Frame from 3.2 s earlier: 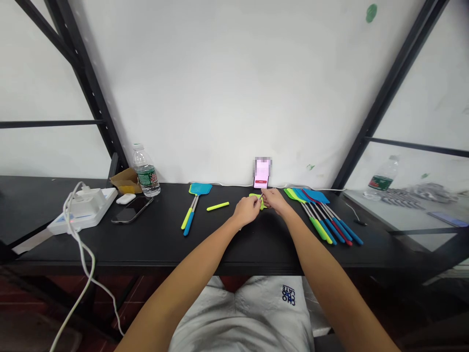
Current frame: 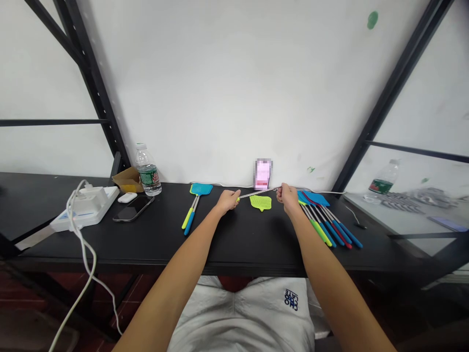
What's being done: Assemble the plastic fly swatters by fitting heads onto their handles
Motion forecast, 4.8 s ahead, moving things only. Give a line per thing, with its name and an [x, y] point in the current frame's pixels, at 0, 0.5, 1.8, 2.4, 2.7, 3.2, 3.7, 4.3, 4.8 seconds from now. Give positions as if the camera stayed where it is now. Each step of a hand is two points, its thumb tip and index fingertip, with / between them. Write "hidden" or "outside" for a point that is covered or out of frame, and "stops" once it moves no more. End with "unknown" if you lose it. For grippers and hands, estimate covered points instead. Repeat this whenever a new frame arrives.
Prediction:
lime green swatter head: [261, 202] [261, 202] [261, 202] [261, 202] [261, 202] [261, 202] [258, 201] [257, 204] [270, 192]
telescopic metal rod: [259, 193] [261, 193] [259, 194] [259, 195] [258, 195] [249, 193] [250, 189] stops

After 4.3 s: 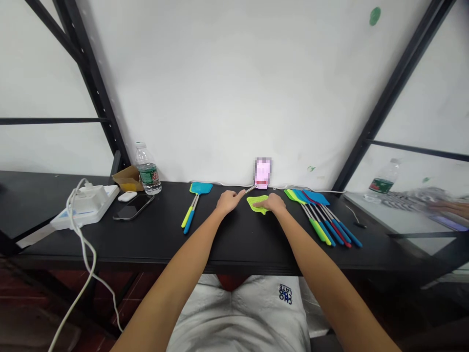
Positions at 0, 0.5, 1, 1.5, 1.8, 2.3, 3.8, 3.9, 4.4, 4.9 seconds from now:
lime green swatter head: [257, 203] [270, 191] [286, 175] [289, 174] [290, 174] [289, 175] [289, 177] stops
telescopic metal rod: [250, 190] [253, 190] [254, 190] [255, 190] [255, 191] [256, 191] [259, 191] stops
left hand: [246, 190]/[236, 203] [247, 192]/[237, 205] [247, 192]/[237, 205] [247, 192]/[237, 205] [248, 193]/[237, 206] [248, 193]/[237, 206] [249, 195]/[237, 207] [249, 196]/[240, 208] [249, 200]/[247, 207] [248, 199]/[246, 207]

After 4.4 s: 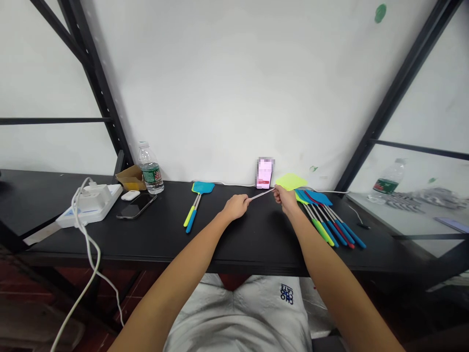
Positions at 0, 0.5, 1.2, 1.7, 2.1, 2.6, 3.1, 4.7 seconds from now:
lime green swatter head: [291, 182] [290, 180] [290, 182] [296, 182] [302, 182] [303, 183] [304, 183] [284, 185]
right hand: [274, 184]/[277, 190] [277, 179]/[276, 187] [274, 184]/[276, 190] [279, 183]/[282, 189] [285, 184]/[287, 189] [288, 184]/[288, 189] [287, 184]/[290, 189] [269, 187]/[271, 194]

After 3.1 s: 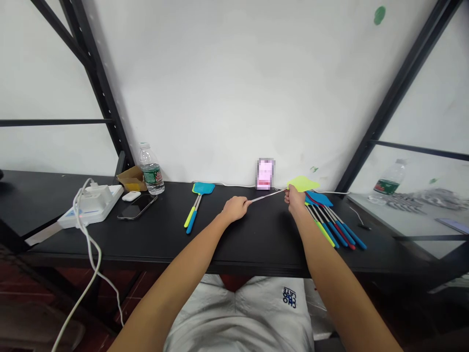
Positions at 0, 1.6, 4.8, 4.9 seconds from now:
lime green swatter head: [303, 184] [284, 186] [284, 179] [285, 178]
right hand: [287, 185]/[290, 190] [269, 187]/[271, 195] unknown

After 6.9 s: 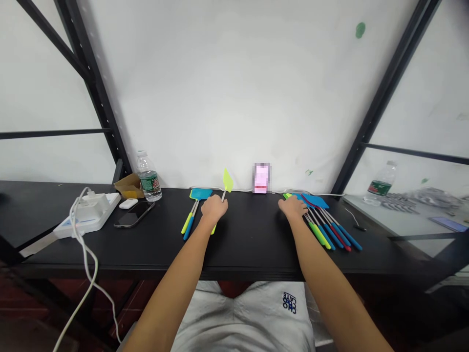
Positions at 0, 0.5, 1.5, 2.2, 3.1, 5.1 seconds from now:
lime green swatter head: [228, 181] [217, 186] [214, 191] [212, 192] [212, 192] [208, 190]
lime green handle grip: [214, 229] [212, 228] [208, 225] hidden hidden [194, 224]
lime green fly swatter: [306, 215] [306, 215] [292, 207] [294, 206] [266, 197] [276, 204]
lime green handle grip: [318, 234] [318, 234] [319, 240] [318, 238] [297, 222] hidden
left hand: [227, 200]/[221, 205] [219, 208]/[215, 205] [216, 208]/[211, 205] [211, 210]/[207, 205] [211, 206]/[197, 197] [217, 200]/[211, 195]
right hand: [283, 201]/[294, 201] [286, 202]/[298, 201] [287, 208]/[292, 203] [288, 206]/[291, 202] [260, 195]/[260, 197] [268, 186]/[265, 200]

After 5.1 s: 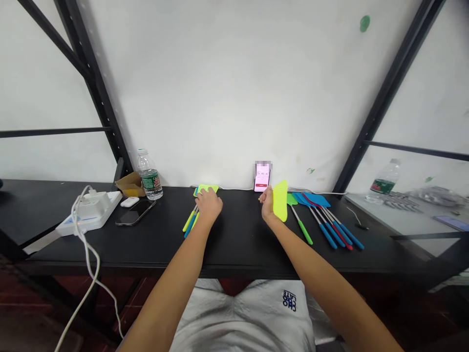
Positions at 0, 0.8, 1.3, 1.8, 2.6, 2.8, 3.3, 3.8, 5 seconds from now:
lime green fly swatter: [278, 200] [291, 198] [288, 194] [294, 192] [294, 188] [294, 186] [288, 183] [255, 178] [231, 188]
lime green handle grip: hidden [248, 203] [247, 207] [247, 207] [225, 200] [223, 201] [220, 205] [215, 210] [215, 210]
left hand: [217, 198]/[212, 193] [247, 211]/[246, 202] [248, 209]/[247, 210] [249, 209]/[249, 210] [225, 203]/[223, 203] [222, 204]/[220, 204] [223, 202]/[220, 200] [237, 200]/[235, 202] [234, 187]/[238, 197]
right hand: [268, 184]/[266, 198] [278, 184]/[271, 196] [271, 184]/[269, 196] [282, 184]/[280, 193] [283, 179]/[281, 191] [280, 181]/[280, 191] [267, 184]/[274, 192] [247, 195]/[254, 205] [240, 207]/[246, 217]

